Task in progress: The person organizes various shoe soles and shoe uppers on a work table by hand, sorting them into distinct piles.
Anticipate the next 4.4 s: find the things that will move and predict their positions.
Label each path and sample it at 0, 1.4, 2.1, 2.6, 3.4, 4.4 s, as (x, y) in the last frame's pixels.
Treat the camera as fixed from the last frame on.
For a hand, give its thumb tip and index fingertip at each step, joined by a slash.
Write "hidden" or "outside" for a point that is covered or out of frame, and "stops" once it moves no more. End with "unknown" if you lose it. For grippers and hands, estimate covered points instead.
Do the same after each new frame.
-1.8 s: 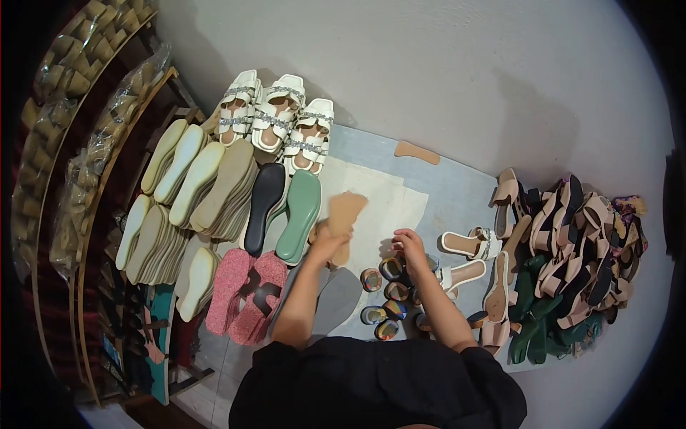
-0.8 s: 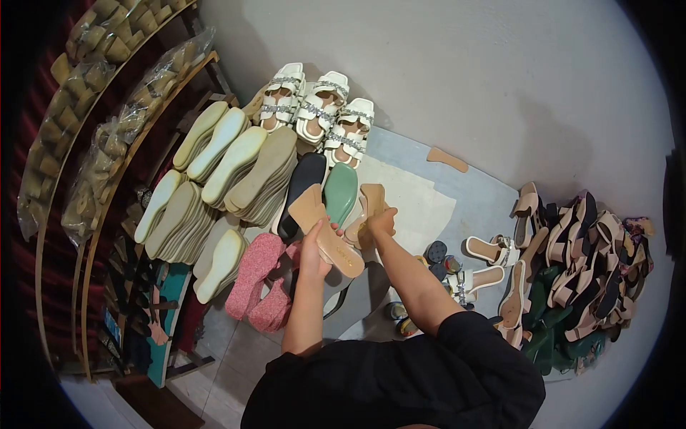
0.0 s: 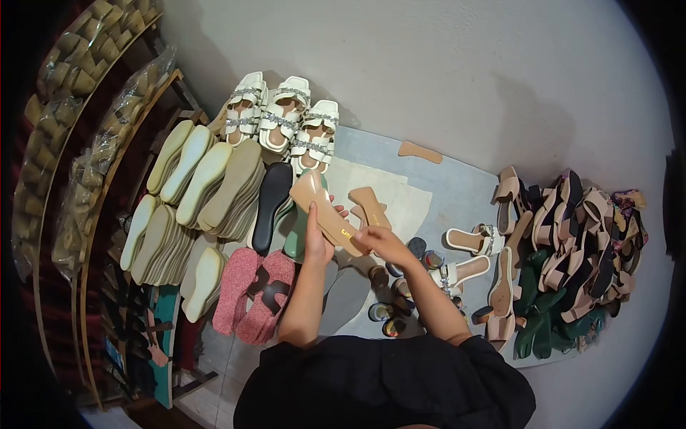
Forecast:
stack of tan insoles: (326, 212) (371, 211) (379, 209) (392, 209) (417, 216) (393, 223)
tan insole: (369, 208) (369, 208) (369, 208) (369, 208) (374, 219) (383, 225)
left hand: (310, 204)/(331, 198) (333, 234)/(326, 225) (339, 241)/(324, 216) (353, 234)/(339, 221) (373, 237)/(362, 227) (388, 244)/(383, 232)
right hand: (356, 238)/(356, 240) (384, 239)/(387, 231) (392, 220)/(395, 217) (397, 227)/(397, 225) (417, 231)/(417, 231) (405, 245)/(403, 241)

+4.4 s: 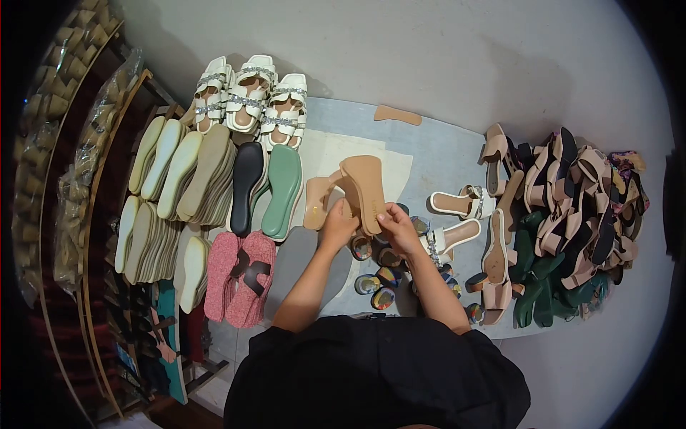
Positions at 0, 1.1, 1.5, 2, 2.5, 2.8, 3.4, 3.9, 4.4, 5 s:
stack of tan insoles: (366, 191) (430, 247) (472, 259) (455, 289) (460, 284) (466, 284) (460, 288) (460, 290) (463, 273) (445, 280)
tan insole: (348, 193) (430, 301) (453, 348) (487, 348) (493, 344) (492, 337) (500, 356) (501, 348) (497, 317) hidden
left hand: (363, 213)/(357, 201) (392, 253)/(397, 259) (395, 279)/(405, 277) (426, 282)/(439, 272) (431, 273)/(442, 274) (430, 274)/(436, 280) (438, 284)/(444, 287) (441, 282)/(447, 286) (456, 285)/(449, 283) (443, 293)/(436, 286)
right hand: (380, 213)/(379, 209) (435, 271)/(436, 267) (480, 282)/(481, 265) (463, 307)/(456, 294) (475, 290)/(470, 286) (484, 291)/(480, 289) (472, 288)/(468, 288) (461, 297)/(460, 284) (467, 281)/(463, 262) (448, 291)/(441, 278)

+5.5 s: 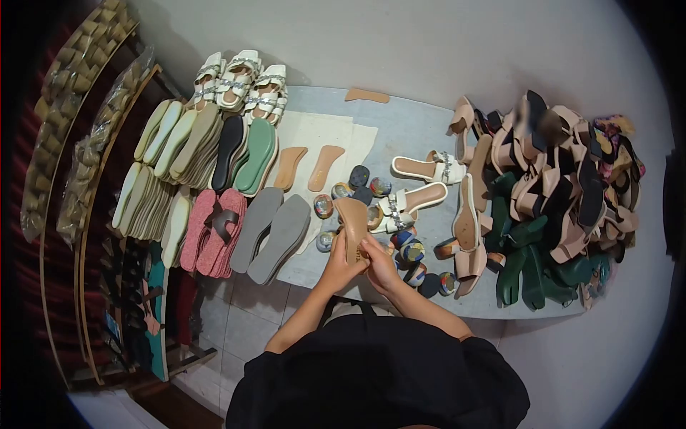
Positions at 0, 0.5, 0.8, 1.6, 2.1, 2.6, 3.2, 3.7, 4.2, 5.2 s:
stack of tan insoles: (352, 225) (262, 201) (221, 195) (225, 199) (284, 161) (310, 165) (312, 166) (309, 172) stops
glossy tan insole: (324, 167) (321, 165) (321, 168) (289, 171) stops
tan insole: (367, 95) (367, 95) (367, 95) (367, 95) (367, 95) (367, 95) (366, 95) (361, 92) (327, 157) (308, 172)
left hand: (367, 260)/(352, 229) (277, 219)/(266, 201) (238, 212)/(224, 196) (239, 213)/(225, 200) (289, 182)/(279, 159) (312, 182)/(302, 170) (309, 180)/(314, 173) (313, 178)/(315, 169) (313, 159)/(315, 159) (394, 178)/(394, 171)
right hand: (364, 241)/(355, 230) (317, 174)/(325, 162) (325, 161)/(338, 145) (295, 154)/(298, 150) (306, 138)/(314, 129) (373, 158)/(381, 151) (371, 103)/(375, 95) (372, 103)/(374, 104) (328, 187)/(331, 183) (417, 230)/(424, 222)

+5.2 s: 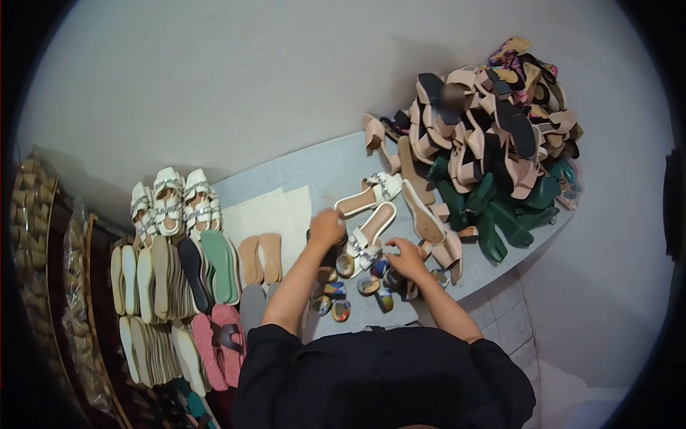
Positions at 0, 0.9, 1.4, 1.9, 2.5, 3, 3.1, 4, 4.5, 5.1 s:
white sandal with jeweled strap: (368, 195) (362, 202) (396, 151) (439, 204) (405, 227) (376, 255) (363, 262) (198, 183) (193, 189) (193, 191)
white sandal with jeweled strap: (366, 237) (373, 228) (374, 226) (364, 234) (382, 234) (347, 290) (337, 295) (187, 204) (187, 209) (190, 212)
left hand: (344, 224)/(340, 218) (366, 239)/(352, 239) (360, 235)/(352, 221) (372, 239)/(349, 223) (387, 260)/(380, 237) (351, 304)/(330, 291) (343, 311)/(329, 302) (171, 214)/(157, 204) (169, 215)/(159, 206) (162, 223)/(150, 211)
right hand: (387, 256)/(388, 245) (374, 188)/(373, 178) (419, 138)/(418, 126) (455, 204)/(457, 191) (427, 224)/(427, 210) (387, 257)/(384, 242) (372, 264)/(368, 250) (193, 195)/(197, 193) (193, 202)/(206, 193) (189, 203)/(207, 183)

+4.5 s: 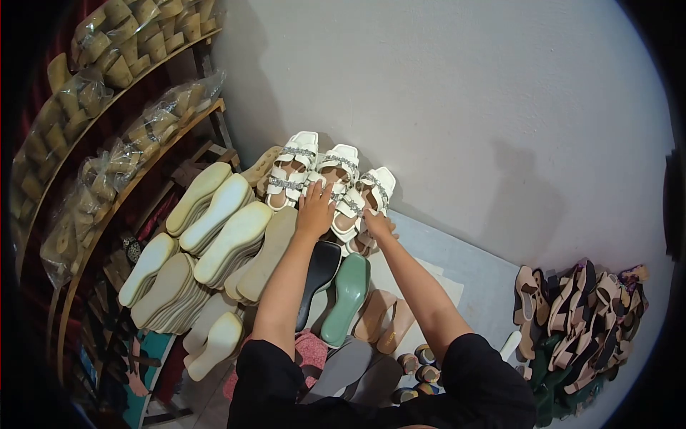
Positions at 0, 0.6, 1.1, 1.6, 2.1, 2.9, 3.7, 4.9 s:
white sole with tan underside: (510, 344) (510, 344) (510, 344) (510, 344) (504, 357) (485, 418) (352, 289) (355, 305)
long tan sole: (527, 329) (527, 329) (527, 329) (527, 329) (527, 329) (527, 329) (527, 329) (504, 381)
left hand: (333, 204)/(329, 184) (329, 212)/(327, 186) (290, 265)/(296, 243) (358, 293)/(366, 265) (487, 413)/(501, 401) outside/(469, 424) (351, 327)/(339, 309) (492, 428)/(510, 406)
right hand: (365, 214)/(380, 215) (361, 211)/(387, 205) (410, 287)/(406, 280) (520, 358)/(517, 352) (496, 388)/(500, 379) (518, 422)/(517, 411) (456, 361)/(456, 353) (546, 398)/(544, 396)

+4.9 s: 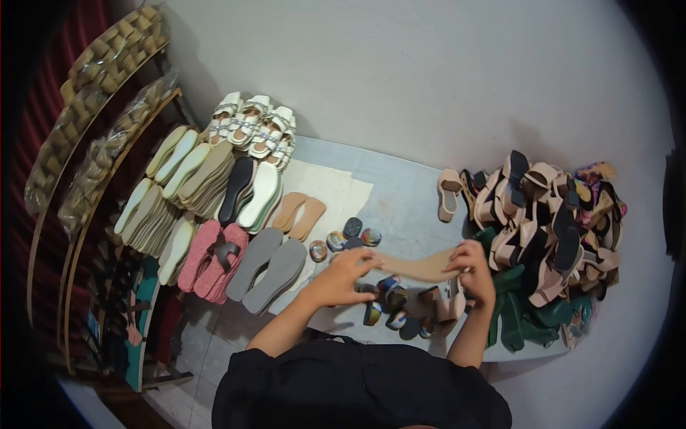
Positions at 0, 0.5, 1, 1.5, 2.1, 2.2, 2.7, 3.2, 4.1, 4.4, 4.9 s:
long tan sole: (418, 266) (284, 206) (268, 188) (257, 189) stops
pale pink heeled sandal: (452, 304) (452, 304) (452, 304) (452, 304) (452, 304) (452, 304) (452, 303) (459, 300) (463, 312) (443, 290) (369, 244)
left hand: (373, 294)/(383, 262) (265, 238)/(256, 224) (261, 208)/(247, 199) (249, 220)/(240, 209) (321, 256)/(315, 244) (338, 261)/(333, 250) (400, 276)/(401, 264) (403, 278)/(404, 267) (425, 335)/(443, 305) (412, 310)/(411, 300) (353, 276)/(364, 272)
right hand: (460, 277)/(449, 269) (337, 234)/(347, 215) (335, 250)/(346, 235) (384, 262)/(396, 249) (488, 303)/(499, 295) (494, 307)/(505, 299) (458, 316)/(475, 298) (468, 314)/(481, 301) (498, 301)/(516, 298) (493, 283)/(517, 267) (359, 318)/(380, 275)

